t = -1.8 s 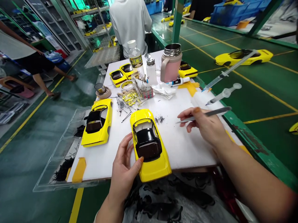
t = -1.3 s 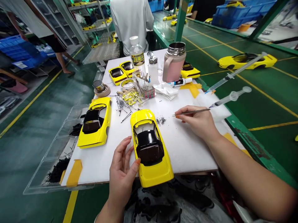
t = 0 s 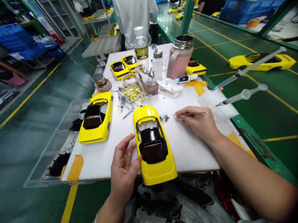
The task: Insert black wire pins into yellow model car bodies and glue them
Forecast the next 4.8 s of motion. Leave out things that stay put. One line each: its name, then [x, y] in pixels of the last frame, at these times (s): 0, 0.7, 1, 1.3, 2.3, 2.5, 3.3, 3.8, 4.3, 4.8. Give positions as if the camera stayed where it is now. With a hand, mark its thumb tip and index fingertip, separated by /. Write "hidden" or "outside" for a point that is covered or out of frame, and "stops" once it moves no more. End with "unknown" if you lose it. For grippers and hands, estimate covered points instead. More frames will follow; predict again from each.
metal tweezers: [192, 114] [186, 125] [184, 127] [184, 128] [188, 129] [188, 129] [180, 128] [178, 129] stops
right hand: [178, 115]/[176, 115] [172, 134]/[168, 136] [172, 135]/[167, 137] [171, 135]/[167, 138] [173, 137]/[170, 139] [173, 137]/[170, 139] [170, 134]/[169, 136] stops

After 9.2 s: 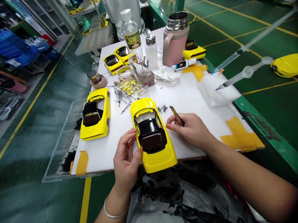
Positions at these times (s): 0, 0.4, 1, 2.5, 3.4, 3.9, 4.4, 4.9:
metal tweezers: [177, 116] [175, 117] [176, 117] [175, 117] [176, 116] [174, 117] [178, 122] [173, 136]
left hand: [140, 147]/[136, 135] [140, 147]/[136, 135] [141, 147]/[136, 134] [141, 148]/[137, 135] [141, 147]/[137, 135] [141, 148]/[137, 136] [141, 148]/[139, 136] [141, 149]/[141, 139]

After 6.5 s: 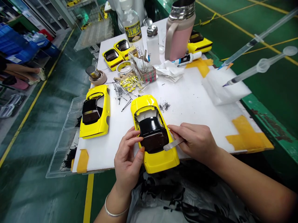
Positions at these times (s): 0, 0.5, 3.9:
metal tweezers: [174, 143] [171, 150] outside
crumpled white tissue: [169, 70] [169, 70] [202, 49]
right hand: [175, 131]/[168, 127] [175, 133]/[169, 129] [178, 34]/[171, 37]

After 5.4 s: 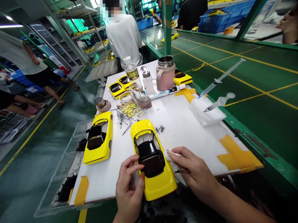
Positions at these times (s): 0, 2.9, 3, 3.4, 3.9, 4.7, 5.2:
yellow model car body: hidden hidden hidden [161, 152] [158, 154] [151, 157] [154, 156]
metal tweezers: [182, 171] hidden hidden [160, 128] [266, 104] [264, 96] [250, 126]
syringe with purple tip: [219, 103] [219, 103] [219, 103] [219, 103] [219, 103] [248, 93] [213, 134]
crumpled white tissue: [174, 154] [172, 95] stops
left hand: [140, 172]/[143, 168] [135, 201]/[139, 204] [123, 206]/[126, 207] [105, 191]/[108, 187] [129, 130]/[128, 131] [149, 160]/[152, 145] [157, 169]/[168, 155]

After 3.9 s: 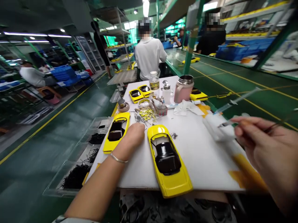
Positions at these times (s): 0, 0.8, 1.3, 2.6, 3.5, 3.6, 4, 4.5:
yellow model car body: [168, 160] [162, 161] [166, 159] stops
metal tweezers: [277, 126] [278, 121] [263, 141] [217, 176] [243, 168] [242, 166] [234, 163] [246, 146]
syringe with purple tip: [235, 121] [264, 118] [227, 147] [181, 178] [201, 172] [200, 171] [195, 170] [203, 156]
left hand: [144, 132]/[142, 132] [165, 159]/[168, 146] [172, 167]/[184, 156] [151, 151]/[148, 150] stops
right hand: [233, 125]/[229, 123] [251, 114]/[249, 111] [224, 147]/[223, 143] [195, 169]/[194, 181] [220, 161]/[218, 170] [218, 160]/[217, 169] [207, 158]/[205, 171] [219, 144]/[218, 159]

